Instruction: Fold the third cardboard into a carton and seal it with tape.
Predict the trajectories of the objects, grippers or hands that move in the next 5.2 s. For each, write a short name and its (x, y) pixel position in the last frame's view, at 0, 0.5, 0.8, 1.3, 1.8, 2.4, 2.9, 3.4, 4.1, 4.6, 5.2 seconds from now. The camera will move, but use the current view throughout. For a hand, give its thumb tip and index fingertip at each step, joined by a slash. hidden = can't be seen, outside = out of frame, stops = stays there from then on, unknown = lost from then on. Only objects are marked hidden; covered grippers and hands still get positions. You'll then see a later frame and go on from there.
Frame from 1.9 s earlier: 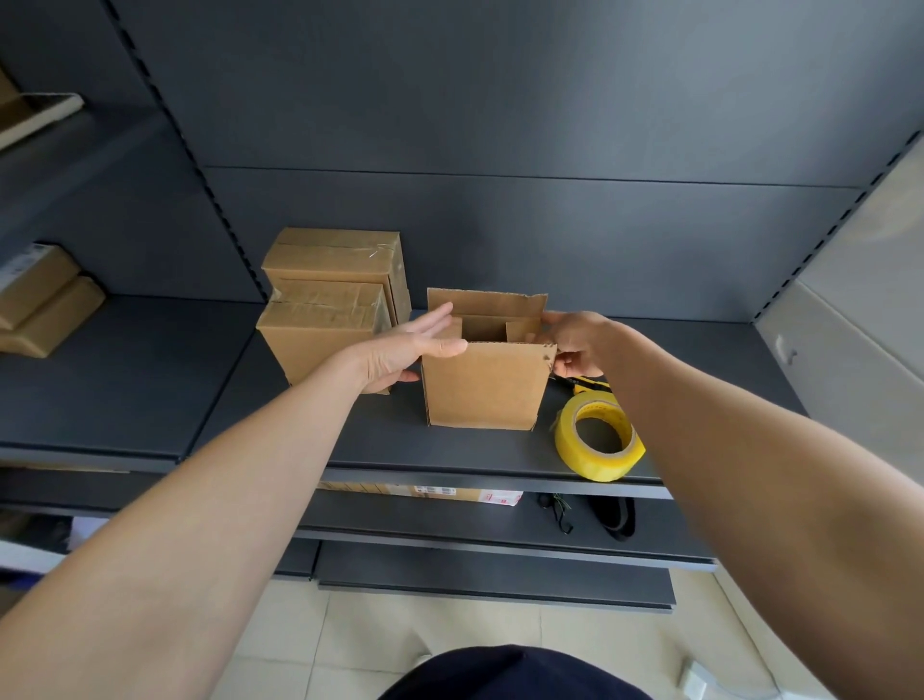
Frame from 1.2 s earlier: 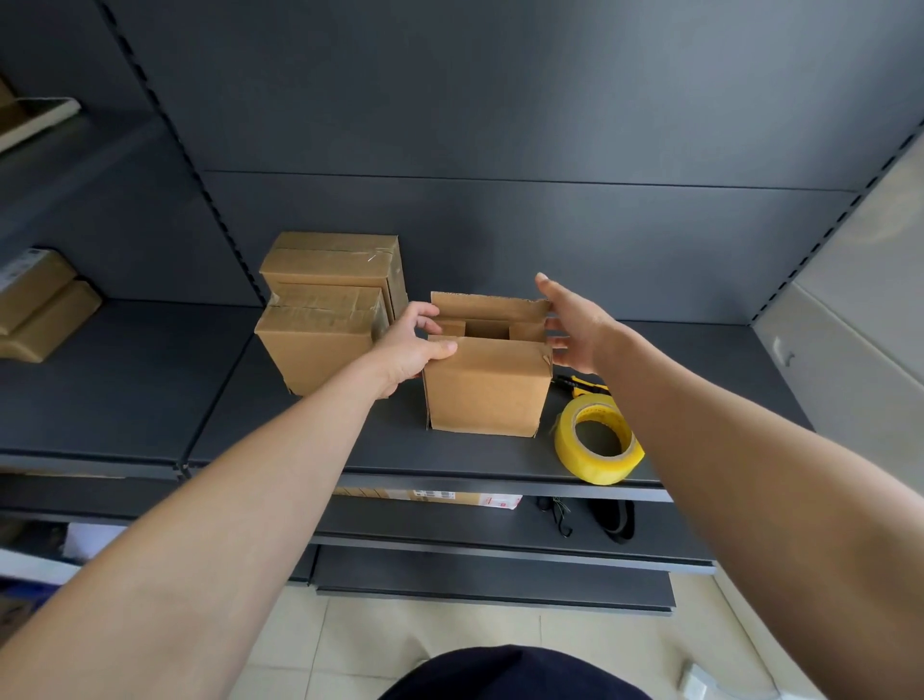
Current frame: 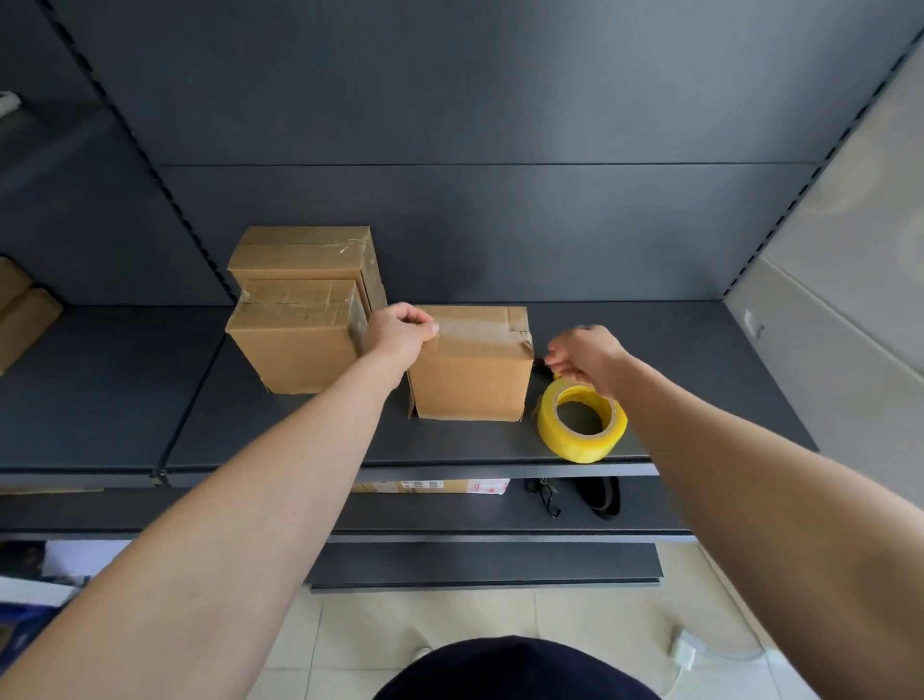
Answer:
small brown cardboard carton: (469, 364) (486, 368) (485, 372) (464, 377) (456, 376) (441, 376) stops
yellow tape roll: (580, 420) (584, 406) (595, 331) (529, 309) (512, 306) (501, 308) (501, 307) (491, 302) stops
left hand: (434, 327)/(435, 324) (424, 319)/(436, 327) (420, 319)/(438, 326) (424, 316)/(439, 329) (425, 321)/(441, 329) (446, 280)/(447, 306) (450, 295)/(453, 310) (408, 249)/(410, 257) (439, 285)/(449, 326) (437, 300)/(441, 300) (403, 314)/(408, 317)
right hand: (557, 348)/(554, 351) (578, 418)/(580, 412) (584, 319)/(592, 312) (498, 294)/(506, 281) (479, 288)/(486, 278) (468, 282)/(478, 280) (463, 282)/(475, 283) (450, 270)/(465, 272) (450, 275)/(466, 277) (435, 270)/(465, 273) (444, 261)/(480, 270)

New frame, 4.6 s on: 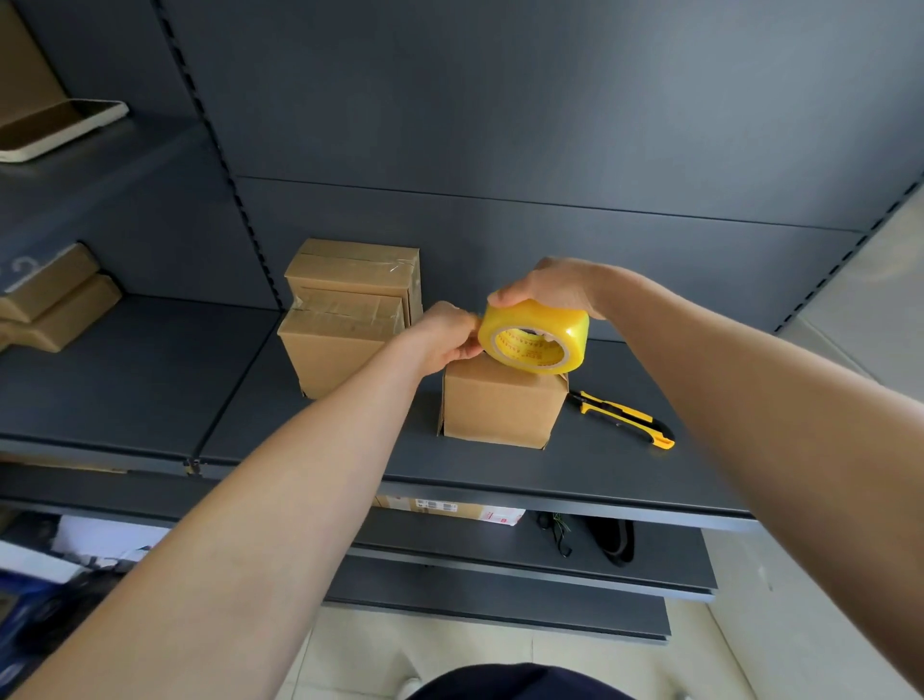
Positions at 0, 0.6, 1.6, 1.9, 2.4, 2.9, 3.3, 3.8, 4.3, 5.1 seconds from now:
small brown cardboard carton: (502, 400) (502, 400) (502, 400) (502, 400) (502, 400) (547, 408) (560, 408) (585, 412) (606, 419) (706, 402)
yellow tape roll: (533, 336) (538, 338) (569, 345) (558, 350) (554, 349) (555, 351) (553, 345) (590, 351) (652, 356) (714, 397)
left hand: (482, 326)/(486, 326) (446, 335)/(450, 339) (486, 334)/(488, 338) (470, 353)/(473, 352) (486, 362)/(479, 373) (500, 344)/(500, 331) (490, 344)/(513, 340) (490, 343)/(511, 333) (494, 344)/(515, 335) (600, 359)/(584, 339)
right hand: (486, 298)/(513, 304) (496, 290)/(526, 302) (527, 289)/(563, 306) (512, 299)/(544, 315) (506, 299)/(549, 317) (507, 298)/(549, 317) (520, 292)/(555, 312) (536, 310)/(582, 317) (603, 316)/(653, 323) (648, 363)/(695, 369)

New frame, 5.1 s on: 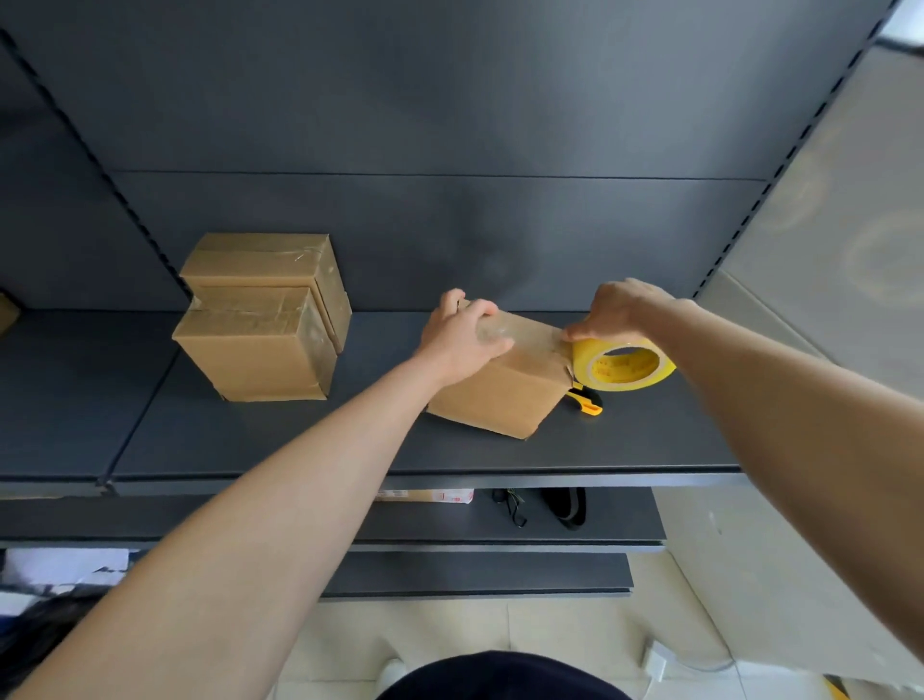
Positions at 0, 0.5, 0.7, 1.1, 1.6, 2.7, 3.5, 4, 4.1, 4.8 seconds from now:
small brown cardboard carton: (502, 375) (502, 384) (505, 386) (505, 387) (488, 386) (467, 346) (444, 331) (450, 323) (454, 309) (454, 309)
yellow tape roll: (622, 359) (620, 371) (622, 379) (618, 386) (599, 392) (518, 424) (484, 410) (468, 408) (462, 409) (453, 395)
yellow and black utility knife: (583, 400) (583, 400) (583, 400) (583, 400) (583, 400) (583, 400) hidden hidden hidden (532, 373)
left hand: (507, 333)/(495, 314) (462, 335)/(476, 318) (478, 335)/(491, 313) (476, 332)/(490, 318) (549, 414)/(532, 327) (497, 359)/(458, 306) (466, 344)/(438, 298) (439, 341)/(421, 353) (450, 361)/(432, 379) (457, 348)/(444, 349)
right hand: (558, 332)/(604, 333) (561, 340)/(604, 343) (560, 346)/(605, 348) (562, 351)/(600, 354) (548, 352)/(586, 362) (508, 408)/(505, 403) (457, 389)/(462, 393) (450, 391)/(451, 388) (461, 403)/(449, 391) (554, 392)/(559, 369)

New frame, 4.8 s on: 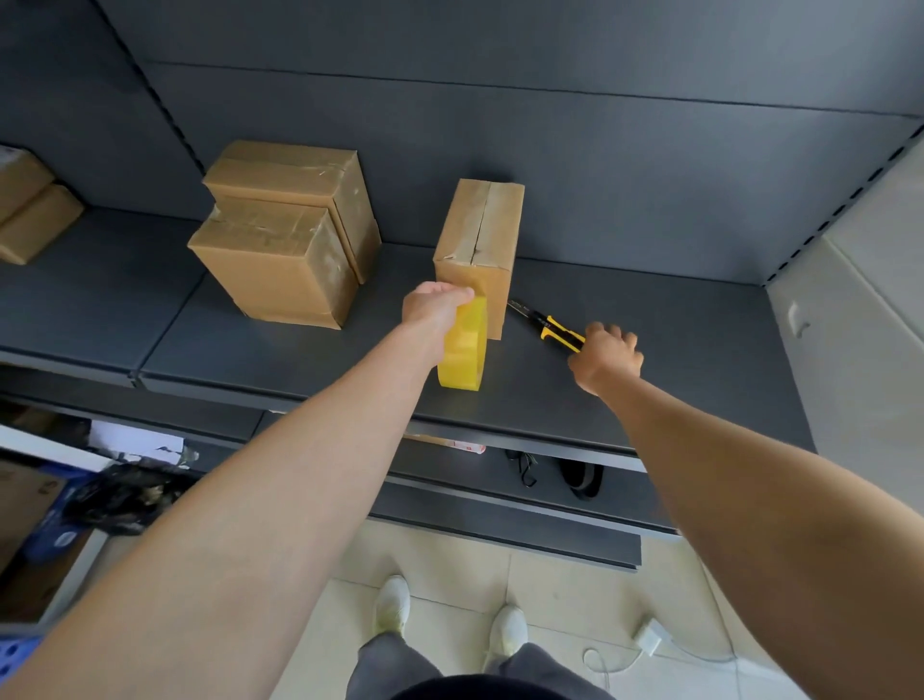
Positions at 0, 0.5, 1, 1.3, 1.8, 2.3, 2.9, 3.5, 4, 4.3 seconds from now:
yellow tape roll: (463, 343) (463, 338) (458, 341) (457, 342) (458, 339) (440, 357) (482, 359) (559, 360) (572, 354) (567, 356)
yellow and black utility knife: (557, 332) (580, 325) (511, 305) (508, 300) (514, 294) (535, 323) (570, 335) (611, 354) stops
left hand: (474, 292)/(461, 292) (477, 282)/(460, 284) (479, 283)/(458, 287) (478, 281)/(443, 296) (480, 280)/(454, 289) (460, 304)/(440, 315) (493, 306)/(494, 308) (554, 322)/(564, 326) (553, 339)/(538, 332) (506, 325)/(509, 317)
right hand: (581, 356)/(593, 332) (600, 363)/(612, 344) (543, 334)/(536, 313) (543, 332)/(533, 308) (559, 325)/(542, 293) (570, 344)/(561, 316) (595, 369)/(599, 337) (577, 321)/(579, 320) (583, 317)/(587, 300) (560, 326)/(558, 302)

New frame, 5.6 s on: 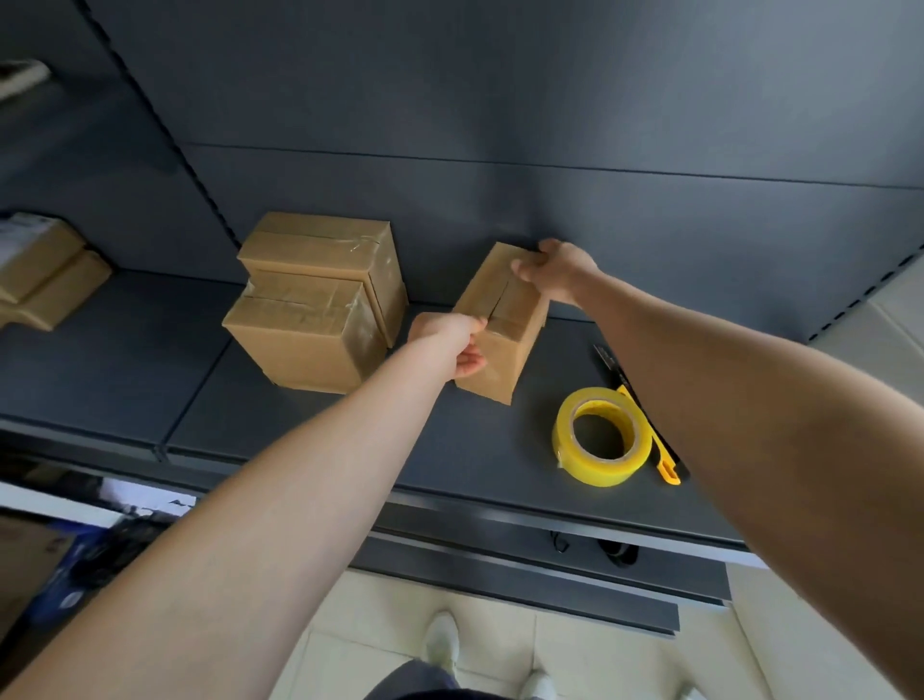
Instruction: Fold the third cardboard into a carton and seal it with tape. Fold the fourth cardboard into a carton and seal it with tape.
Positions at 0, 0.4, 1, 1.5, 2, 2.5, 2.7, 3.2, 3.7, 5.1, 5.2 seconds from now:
small brown cardboard carton: (500, 320) (486, 331) (472, 327) (467, 325) (453, 301) (426, 333) stops
left hand: (487, 324)/(478, 340) (439, 296)/(428, 311) (416, 277)/(398, 289) (421, 265)/(417, 285) (405, 268)/(393, 252) (342, 275)/(361, 260) (197, 347)/(232, 321) outside unknown
right hand: (513, 258)/(540, 243) (513, 286)/(542, 303) (517, 291)/(535, 303) (525, 293)/(535, 312) (528, 301)/(527, 297) (446, 283)/(435, 296) (316, 329)/(317, 331) outside outside outside outside

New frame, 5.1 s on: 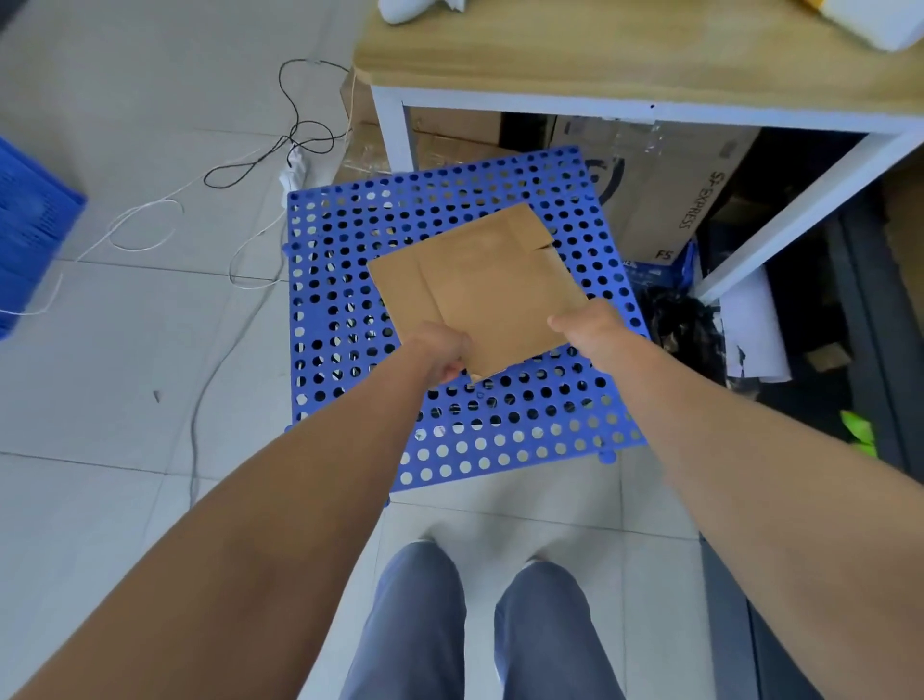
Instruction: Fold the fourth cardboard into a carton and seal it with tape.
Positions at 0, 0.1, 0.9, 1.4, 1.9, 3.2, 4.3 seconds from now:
flattened brown cardboard carton: (500, 292) (502, 292) (540, 270) (641, 204) outside hidden hidden
left hand: (466, 345)/(460, 344) (471, 345)/(470, 344) (493, 322)/(492, 320) (558, 159)/(442, 150) outside unknown
right hand: (553, 320)/(569, 319) (548, 324)/(568, 328) (546, 313)/(543, 303) (791, 269)/(755, 253) outside unknown

